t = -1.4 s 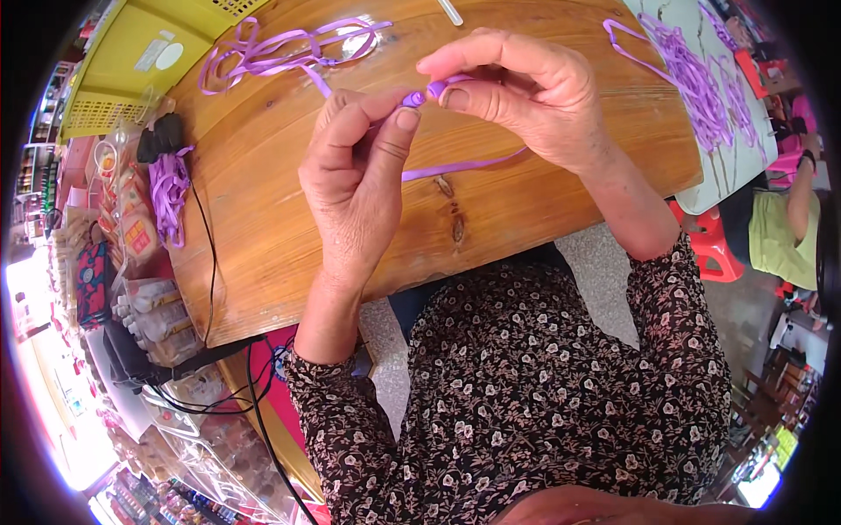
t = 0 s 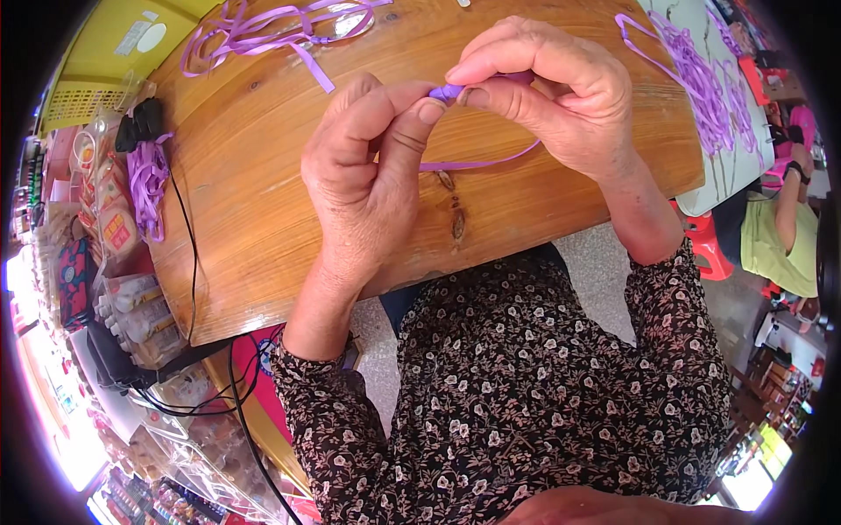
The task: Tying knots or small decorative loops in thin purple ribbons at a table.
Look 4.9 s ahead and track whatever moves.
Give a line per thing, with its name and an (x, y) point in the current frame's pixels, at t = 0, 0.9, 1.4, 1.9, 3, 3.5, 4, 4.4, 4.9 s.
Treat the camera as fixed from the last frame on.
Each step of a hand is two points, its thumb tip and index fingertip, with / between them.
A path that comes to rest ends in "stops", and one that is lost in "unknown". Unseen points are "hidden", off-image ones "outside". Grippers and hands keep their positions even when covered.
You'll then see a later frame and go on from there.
thin purple ribbon: (635, 45) (635, 45) (635, 45) (635, 45) (635, 45) (615, 30) (502, 87) (452, 104) (454, 112)
left hand: (432, 106)/(429, 94) (436, 135)/(440, 118) (419, 104)/(416, 98) (427, 107)/(429, 98) (429, 109)/(429, 74) (434, 114)/(442, 89) (511, 124)/(507, 60) (453, 106)/(446, 71) (449, 94)/(442, 82)
right hand: (474, 93)/(466, 77) (471, 90)/(470, 92) (463, 110)/(444, 80) (463, 101)/(449, 76) (735, 44)/(742, 36) (617, 37)/(622, 33) (527, 96)/(522, 68) (478, 97)/(466, 60) (469, 93)/(457, 64)

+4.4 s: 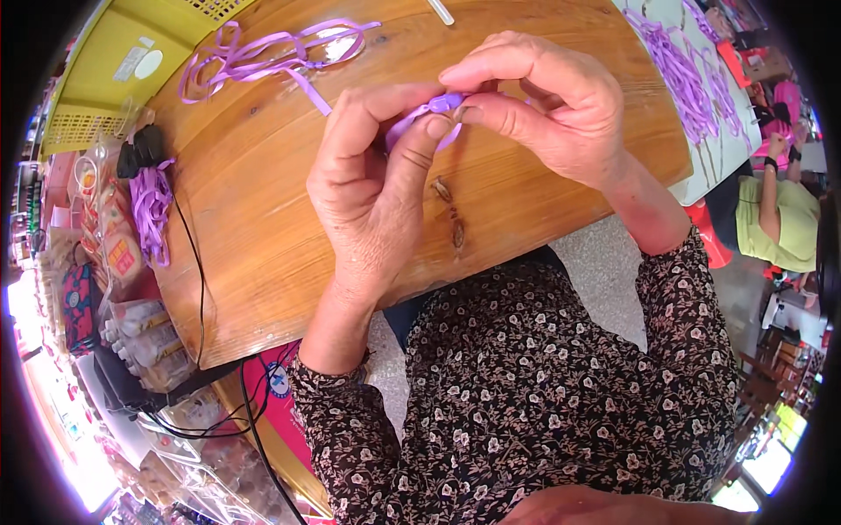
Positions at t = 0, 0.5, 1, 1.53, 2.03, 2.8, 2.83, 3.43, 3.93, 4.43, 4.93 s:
thin purple ribbon: (444, 118) (446, 125) (463, 160) (468, 150) (472, 156) (483, 166) (483, 167) (499, 166) (498, 153) (490, 156) (475, 154)
left hand: (445, 120)/(436, 88) (440, 110)/(433, 99) (393, 96)/(411, 86) (438, 116)/(449, 106) (433, 125)/(447, 125) (440, 145)/(451, 138) (439, 143)/(450, 138) (442, 122)/(453, 120) (439, 128)/(448, 119) (432, 125)/(441, 114) (432, 128)/(440, 115)
right hand: (467, 110)/(454, 77) (459, 107)/(446, 81) (469, 109)/(464, 85) (476, 120)/(469, 89) (468, 131)/(474, 105) (490, 153)/(478, 136) (487, 144)/(475, 130) (487, 106)/(483, 101) (509, 107)/(489, 87) (479, 116)/(474, 94) (480, 131)/(476, 100)

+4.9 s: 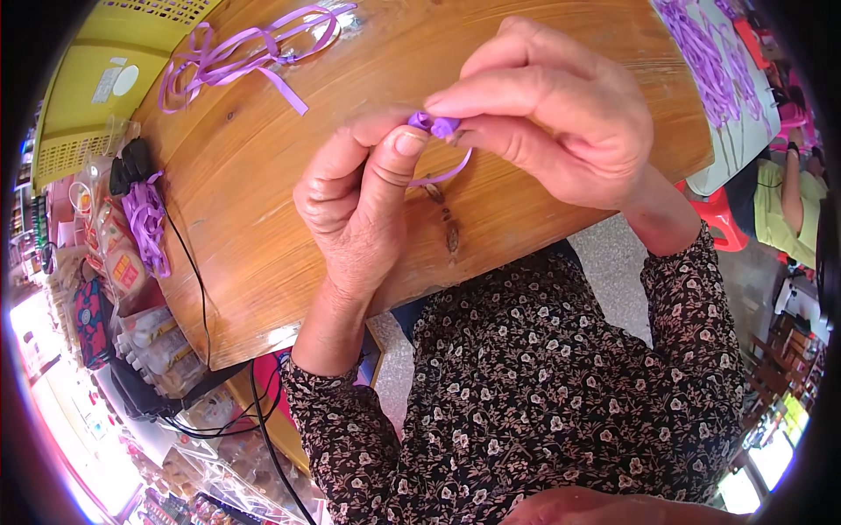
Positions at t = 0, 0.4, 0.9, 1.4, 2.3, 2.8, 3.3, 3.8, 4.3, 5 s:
thin purple ribbon: (453, 172) (462, 167) (459, 167) (455, 152) (445, 170) (461, 176) (462, 183) (466, 175) (557, 38) (585, 38)
left hand: (406, 134)/(416, 116) (418, 139)/(424, 122) (427, 143)/(429, 123) (446, 138)/(441, 135) (404, 126)/(417, 112) (393, 117)/(436, 115) (379, 98)/(426, 129) (386, 96)/(425, 127) (398, 124)/(414, 128) (347, 97)/(342, 72)
right hand: (462, 137)/(451, 102) (515, 103)/(479, 63) (510, 117)/(488, 88) (518, 116)/(505, 89) (470, 119)/(443, 71) (479, 106)/(448, 76) (460, 100)/(436, 77) (446, 107)/(421, 79) (436, 132)/(449, 116) unknown

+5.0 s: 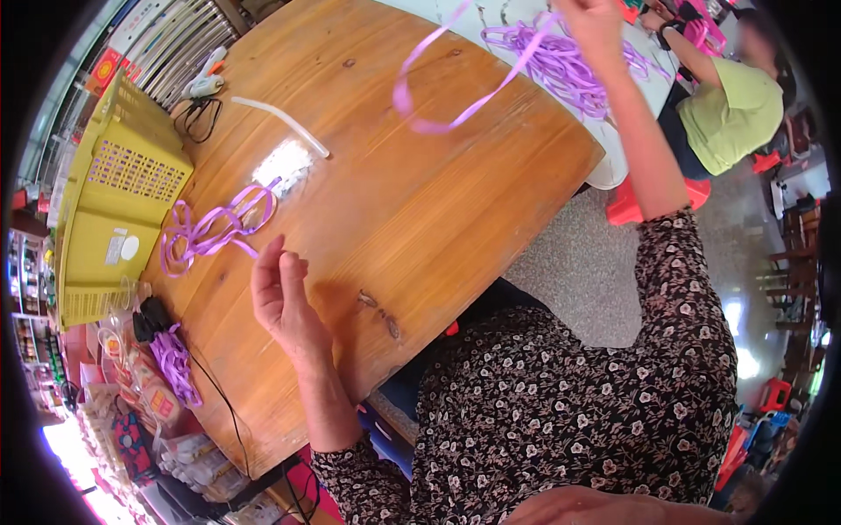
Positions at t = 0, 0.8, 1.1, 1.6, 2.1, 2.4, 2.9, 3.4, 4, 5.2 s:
thin purple ribbon: (230, 228) (228, 226) (230, 233) (249, 290) (243, 243) (264, 242) (249, 347) (243, 342) (242, 342) (259, 351)
left hand: (291, 253)/(284, 235) (201, 286)/(213, 282) (200, 282)/(211, 279) (300, 232)/(278, 215) (219, 265)/(219, 268) (236, 258)/(199, 257) (325, 234)/(324, 228) (290, 244)/(287, 237) (300, 239)/(299, 235) (334, 227)/(337, 224)
right hand: outside (242, 202)/(250, 188) (258, 224)/(259, 212) (304, 223)/(299, 222) (359, 152)/(351, 151) (358, 170)/(345, 169) (346, 208)/(332, 204) (344, 178)/(324, 167) (348, 209)/(327, 209) (346, 220)/(324, 224)

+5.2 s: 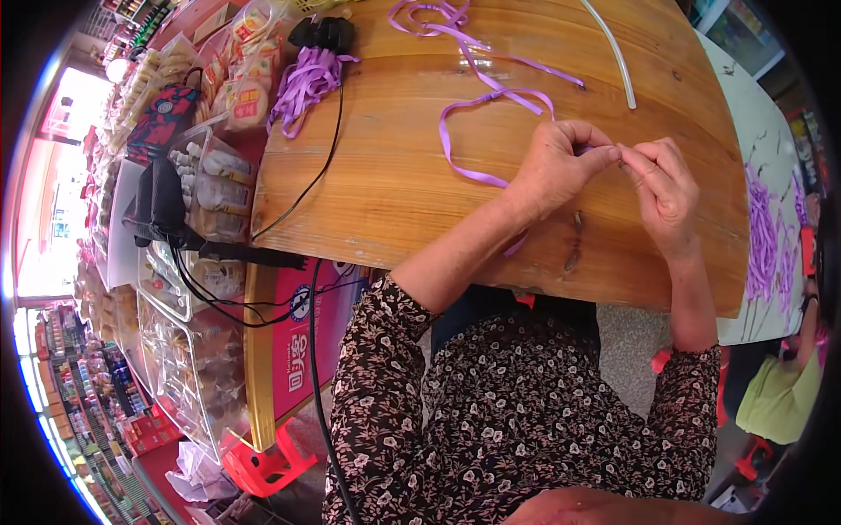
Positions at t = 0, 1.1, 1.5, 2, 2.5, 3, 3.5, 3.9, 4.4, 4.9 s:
thin purple ribbon: (449, 155) (463, 136) (465, 135) (473, 133) (496, 135) (489, 134) (498, 133) (504, 130) (521, 132) (520, 132)
left hand: (615, 156)/(613, 155) (612, 150)/(613, 137) (609, 147)/(609, 141) (605, 153)/(607, 151) (606, 170)/(601, 166) (609, 154)/(603, 149) (616, 154)/(614, 149) stops
right hand: (633, 164)/(627, 149) (626, 157)/(619, 135) (620, 155)/(619, 137) (619, 164)/(617, 145) (650, 174)/(650, 146) (637, 161)/(643, 156) (635, 151)/(627, 153) (637, 154)/(629, 155) (644, 166)/(645, 153) (655, 161)/(657, 152)

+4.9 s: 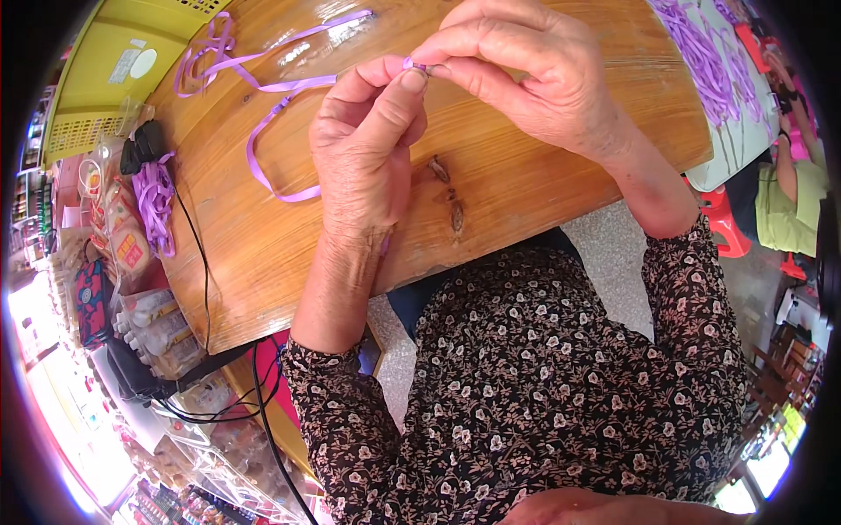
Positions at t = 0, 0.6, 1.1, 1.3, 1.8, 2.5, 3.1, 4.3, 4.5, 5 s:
thin purple ribbon: (255, 169) (257, 168) (254, 169) (252, 171) (260, 166) (254, 173) (253, 175) (254, 169) (252, 177) (245, 187)
left hand: (410, 81)/(410, 64) (418, 79)/(425, 67) (411, 78)/(413, 66) (411, 83)/(411, 70) (428, 84)/(428, 73) (415, 80)/(418, 69) (414, 83)/(410, 67) (428, 87)/(424, 78) (417, 79)/(412, 71) (421, 78)/(410, 76)
right hand: (457, 50)/(444, 39) (460, 71)/(456, 62) (453, 56)/(450, 55) (459, 60)/(450, 50) (468, 60)/(477, 53) (461, 41)/(458, 36) (449, 55)/(441, 48) outside (465, 68)/(443, 53) (485, 91)/(469, 84)

